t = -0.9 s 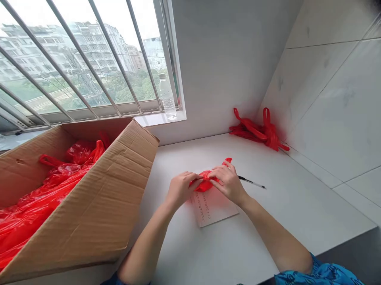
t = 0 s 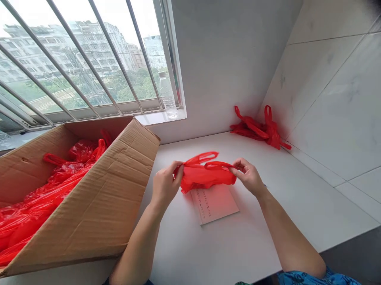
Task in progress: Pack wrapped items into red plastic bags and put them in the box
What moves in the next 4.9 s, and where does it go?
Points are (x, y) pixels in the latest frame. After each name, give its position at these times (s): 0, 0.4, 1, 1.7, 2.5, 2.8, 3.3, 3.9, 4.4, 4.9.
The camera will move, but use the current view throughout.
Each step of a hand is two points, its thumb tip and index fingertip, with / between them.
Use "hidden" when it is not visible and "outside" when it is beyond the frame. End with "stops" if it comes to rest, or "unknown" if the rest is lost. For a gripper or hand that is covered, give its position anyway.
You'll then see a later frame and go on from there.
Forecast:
red plastic bag with wrapped items: (207, 174) (212, 178) (205, 184) (206, 187) (202, 187) (208, 191) (210, 194) (213, 186) stops
left hand: (182, 168)/(185, 169) (191, 181)/(199, 178) (186, 208)/(200, 216) (176, 203)/(194, 205) (172, 208)/(195, 186) (180, 207)/(196, 183) (174, 202)/(199, 193) (174, 197)/(194, 190) (178, 199)/(195, 189) (175, 195)/(191, 185)
right hand: (229, 169)/(231, 171) (240, 163)/(248, 159) (205, 193)/(210, 197) (200, 211)/(203, 212) (210, 190)/(206, 186) (216, 185)/(227, 192) unknown

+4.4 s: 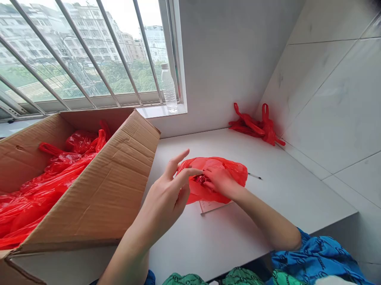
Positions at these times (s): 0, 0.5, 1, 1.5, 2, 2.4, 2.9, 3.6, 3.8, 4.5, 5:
left hand: (184, 184)/(200, 176) (181, 181)/(196, 172) (183, 181)/(197, 174) (185, 182)/(198, 172) (186, 180)/(194, 173) (187, 183)/(185, 159) (178, 166)/(176, 166) (205, 173)/(209, 157) (201, 165)/(198, 157) (200, 164)/(204, 164) (183, 163)/(180, 156)
right hand: (205, 180)/(201, 180) (209, 169)/(201, 169) (207, 171)/(200, 166) (198, 176)/(197, 177) (208, 183)/(207, 181) (239, 169)/(235, 161) (253, 151)/(254, 157) (199, 162)/(192, 167) (209, 150)/(203, 152) (212, 169)/(212, 171) (247, 183)/(241, 178)

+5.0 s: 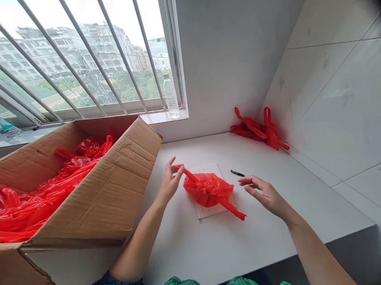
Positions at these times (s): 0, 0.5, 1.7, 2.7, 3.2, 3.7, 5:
red plastic bag with wrapped items: (208, 189) (209, 189) (174, 253) (74, 166) hidden hidden hidden
red plastic bag with wrapped items: (250, 127) (250, 127) (250, 127) (250, 127) (250, 127) (250, 127) (200, 207)
left hand: (182, 167)/(180, 160) (204, 179)/(204, 169) (167, 230)/(163, 241) (80, 141)/(60, 150) unknown
right hand: (246, 189)/(240, 184) (205, 182)/(205, 167) (220, 207)/(219, 219) (208, 198)/(212, 211) (208, 195)/(213, 206) (242, 150)/(241, 147) (224, 178)/(217, 179)

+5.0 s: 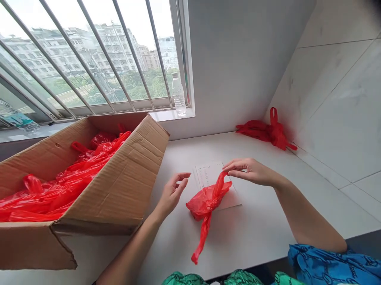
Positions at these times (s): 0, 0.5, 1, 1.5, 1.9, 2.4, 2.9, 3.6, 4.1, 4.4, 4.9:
red plastic bag with wrapped items: (207, 199) (205, 182) (209, 184) (210, 185) (211, 187) (208, 176) (211, 177) (211, 178) (215, 180) stops
left hand: (188, 181)/(192, 175) (201, 174)/(202, 180) (204, 179)/(204, 175) (203, 178)/(204, 178) (206, 180)/(210, 183) (190, 167)/(193, 163) (200, 169)/(203, 170) (201, 187)/(207, 192) (213, 190)/(209, 183) (212, 183)/(206, 192) (213, 188)/(205, 179)
right hand: (231, 172)/(224, 174) (222, 169)/(220, 160) (218, 179)/(215, 178) (221, 175)/(216, 170) (213, 178)/(212, 175) (229, 170)/(228, 170) (225, 167)/(225, 169) (218, 181)/(219, 186) (227, 178)/(228, 173) (219, 180)/(216, 179) (224, 188)/(224, 177)

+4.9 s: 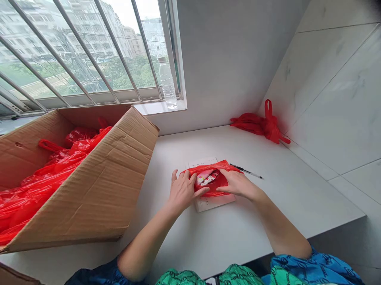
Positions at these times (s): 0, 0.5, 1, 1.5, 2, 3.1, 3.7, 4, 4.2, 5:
pink and red snack packet: (205, 177) (205, 176) (199, 169) (198, 168) (198, 168) (205, 173) (202, 174) (203, 172) (204, 172) (209, 170)
left hand: (206, 187)/(198, 178) (206, 185)/(197, 180) (195, 172)/(194, 173) (192, 171)/(190, 172) (193, 171)/(191, 172) (195, 181)/(194, 168) (194, 189)/(193, 182) (198, 186)/(193, 184) (195, 188)/(196, 185) (200, 177)/(205, 175)
right hand: (218, 186)/(217, 175) (221, 180)/(221, 176) (221, 180)/(219, 172) (220, 179)/(221, 176) (219, 179)/(222, 177) (215, 174)/(214, 176) (212, 184)/(209, 183) (211, 181)/(211, 181) (211, 177)/(209, 176) (204, 183)/(202, 182)

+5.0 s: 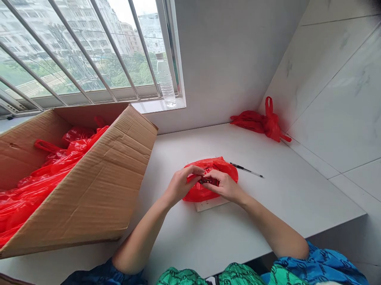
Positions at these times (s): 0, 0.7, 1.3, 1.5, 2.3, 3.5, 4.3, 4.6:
small dark wrapped candy: (208, 180) (203, 183) (205, 180) (205, 179) (201, 185) (204, 182) (204, 176) (201, 183)
pink and red snack packet: (207, 169) (207, 169) (207, 169) (207, 169) (207, 169) (204, 170) (192, 172) (195, 172)
left hand: (200, 177)/(204, 175) (201, 173)/(201, 177) (200, 174)/(194, 182) (199, 172)/(191, 181) (201, 176)/(198, 180) (200, 173)/(196, 182) (190, 177)/(189, 177) (190, 179)/(189, 175)
right hand: (204, 183)/(201, 182) (205, 181)/(204, 185) (204, 189)/(204, 188) (203, 189)/(206, 191) unknown

